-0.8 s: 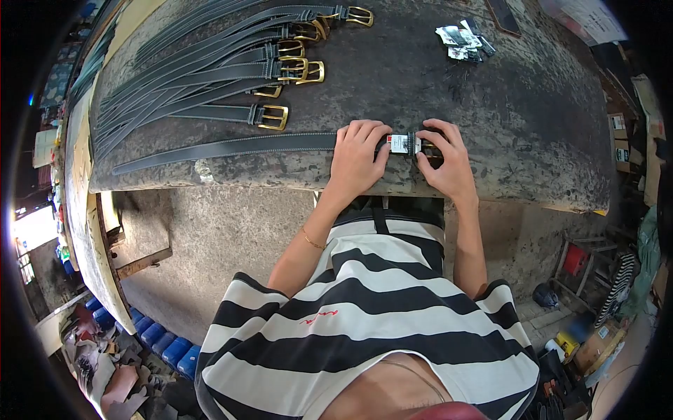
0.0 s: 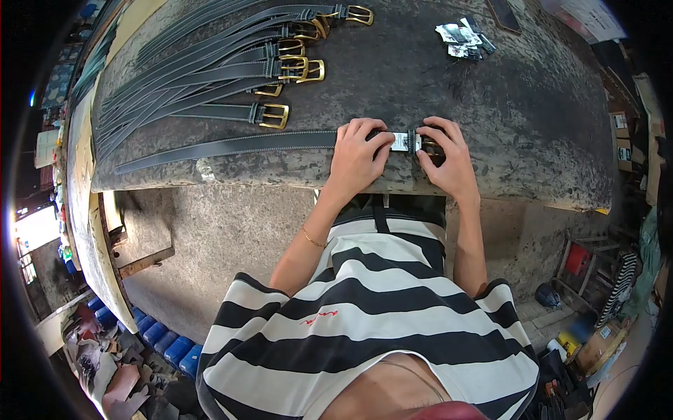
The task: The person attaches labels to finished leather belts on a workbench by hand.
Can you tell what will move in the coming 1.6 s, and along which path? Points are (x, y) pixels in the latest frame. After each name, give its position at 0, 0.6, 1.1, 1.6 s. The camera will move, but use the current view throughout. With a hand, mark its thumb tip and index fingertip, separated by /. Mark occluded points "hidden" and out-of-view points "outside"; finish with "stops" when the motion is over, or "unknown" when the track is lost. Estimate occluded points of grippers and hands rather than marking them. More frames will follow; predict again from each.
left hand: (387, 146)/(389, 139) (386, 146)/(390, 140) (386, 146)/(386, 130) (380, 154)/(371, 124)
right hand: (424, 152)/(422, 132) (414, 157)/(416, 129) (413, 159)/(414, 124) (448, 162)/(439, 140)

